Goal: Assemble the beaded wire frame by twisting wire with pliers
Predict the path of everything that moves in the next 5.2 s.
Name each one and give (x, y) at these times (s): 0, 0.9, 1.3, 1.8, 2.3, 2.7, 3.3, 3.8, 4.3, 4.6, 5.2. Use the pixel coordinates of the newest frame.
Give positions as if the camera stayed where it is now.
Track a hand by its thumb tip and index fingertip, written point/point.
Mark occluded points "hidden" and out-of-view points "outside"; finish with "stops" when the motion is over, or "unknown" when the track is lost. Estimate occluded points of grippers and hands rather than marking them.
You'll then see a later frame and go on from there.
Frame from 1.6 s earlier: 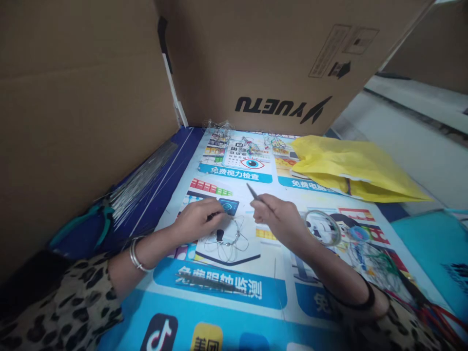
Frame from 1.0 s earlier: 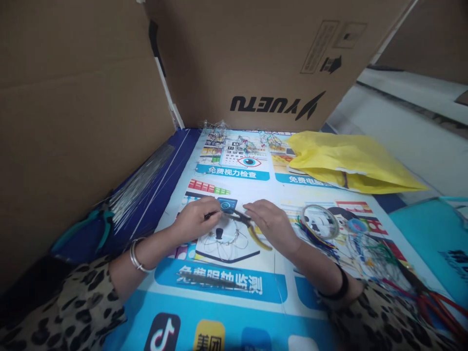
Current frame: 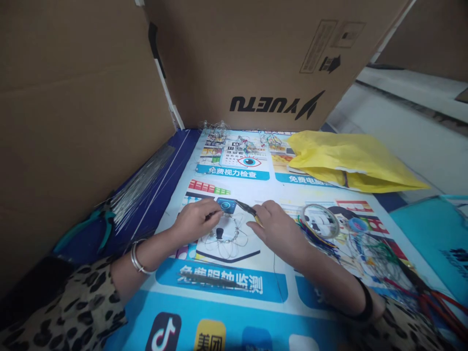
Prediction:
yellow-handled needle-nose pliers: (256, 214) (250, 221) (248, 221) (251, 220) (248, 220) stops
right hand: (251, 221)/(254, 212) (250, 226)/(249, 219) (248, 227)/(247, 219) (249, 225)/(246, 217) (247, 224)/(244, 217) (246, 224)/(243, 217) (246, 224)/(243, 217) stops

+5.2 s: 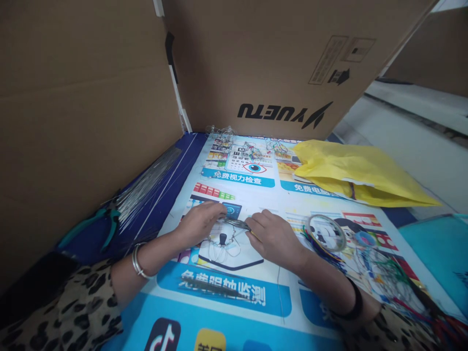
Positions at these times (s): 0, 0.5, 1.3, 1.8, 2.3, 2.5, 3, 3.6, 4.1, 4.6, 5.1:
yellow-handled needle-nose pliers: (249, 227) (249, 227) (249, 228) (251, 229) (250, 228) (250, 225) (252, 217) (255, 220) (254, 220) (253, 222) (257, 217)
left hand: (220, 214)/(225, 217) (221, 214)/(226, 218) (224, 217)/(225, 218) (223, 215)/(226, 216) (224, 215)/(226, 218) (224, 215)/(226, 218) (223, 209)/(226, 210) (218, 207)/(225, 205) (218, 206)/(223, 206) (219, 206)/(224, 205) (218, 204)/(223, 199)
right hand: (248, 232)/(247, 227) (248, 232)/(247, 227) (250, 232)/(247, 226) (251, 234)/(248, 226) (249, 231)/(247, 226) (249, 229)/(247, 224) (251, 222)/(248, 214) (253, 225)/(250, 215) (253, 226)/(250, 216) (252, 226)/(249, 216) (254, 224)/(250, 212)

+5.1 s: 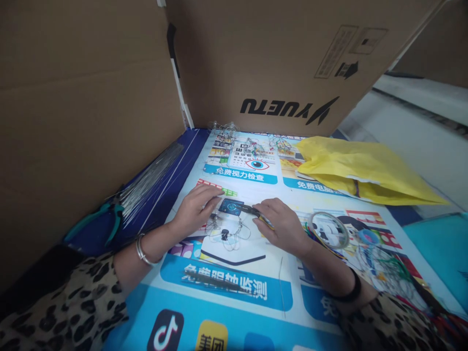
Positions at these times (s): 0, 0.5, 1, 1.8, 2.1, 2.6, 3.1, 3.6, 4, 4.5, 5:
yellow-handled needle-nose pliers: (260, 214) (263, 218) (262, 220) (266, 233) (261, 238) (274, 212) (268, 212) (275, 212) stops
short piece of silver wire: hidden hidden hidden hidden hidden (243, 222) (240, 219) (236, 215) (240, 203) stops
left hand: (221, 201)/(226, 196) (242, 310)/(245, 308) (225, 284)/(228, 290) (236, 251)/(240, 252) (241, 247)/(235, 252) (221, 230)/(231, 229) (214, 222)/(221, 224) (225, 222)/(223, 224) (227, 208)/(229, 211) (227, 201)/(233, 205) (234, 203)/(231, 204)
right hand: (257, 221)/(253, 209) (256, 221)/(254, 209) (256, 223)/(252, 211) (257, 240)/(254, 241) (253, 247)/(252, 250) (266, 215)/(268, 221) (263, 213)/(255, 207) (245, 220)/(245, 226) (249, 208)/(245, 211) (244, 211)/(241, 209) (237, 210)/(241, 208)

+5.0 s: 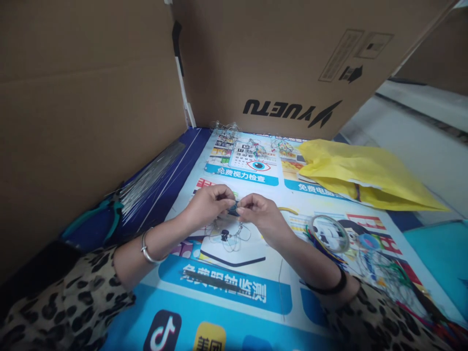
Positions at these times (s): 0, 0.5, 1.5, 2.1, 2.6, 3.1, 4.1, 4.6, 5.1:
yellow-handled needle-nose pliers: (278, 213) (278, 213) (270, 212) (274, 210) (267, 202) (277, 188) (267, 203) (257, 216) (255, 216)
short piece of silver wire: (237, 203) (238, 203) (230, 197) (222, 202) (229, 198) (228, 196) (229, 196) (228, 201) (230, 203)
left hand: (234, 203)/(232, 204) (236, 203)/(232, 205) (234, 190)/(227, 194) (231, 190)/(222, 194) (232, 190)/(224, 194) (230, 189)/(224, 193) (229, 186)/(222, 191) (229, 188)/(223, 194) (232, 193)/(227, 198)
right hand: (237, 210)/(242, 208) (239, 207)/(244, 206) (266, 219)/(261, 203) (274, 211)/(273, 209) (267, 204)/(262, 198) (288, 194)/(281, 185) (262, 212)/(264, 199) (256, 222)/(256, 209) (260, 222)/(255, 210)

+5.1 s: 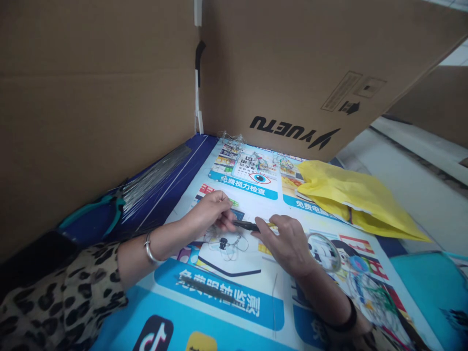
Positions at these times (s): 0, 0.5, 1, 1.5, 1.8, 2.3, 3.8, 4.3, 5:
yellow-handled needle-nose pliers: (256, 227) (257, 228) (260, 232) (262, 234) (264, 227) (251, 231) (248, 234) (250, 236) (262, 226)
left hand: (235, 203)/(230, 207) (236, 201)/(230, 204) (238, 204)/(235, 208) (239, 206)/(236, 210) (237, 203)/(232, 207) (232, 208)/(226, 211) (236, 212)/(230, 217) (237, 211)/(232, 219) (232, 201)/(229, 206)
right hand: (259, 234)/(255, 222) (257, 235)/(255, 222) (255, 241)/(253, 229) (258, 239)/(252, 239) (259, 233)/(256, 226) (254, 237)/(254, 223) (256, 236)/(248, 226) (248, 243)/(246, 234) (256, 234)/(256, 222)

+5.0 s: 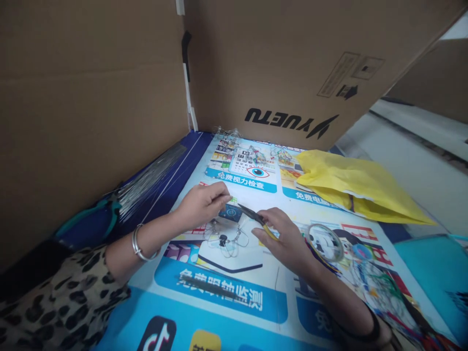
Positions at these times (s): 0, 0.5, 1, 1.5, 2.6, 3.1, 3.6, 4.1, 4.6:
short piece of silver wire: (232, 201) (235, 207) (221, 197) (221, 204) (226, 209) hidden hidden hidden hidden
left hand: (228, 198)/(225, 203) (233, 205)/(230, 212) (221, 195)/(222, 197) (221, 203)/(219, 208) (225, 204)/(220, 211) (225, 204)/(220, 212) (226, 204)/(228, 207) (227, 215)/(230, 211) (223, 214)/(228, 211)

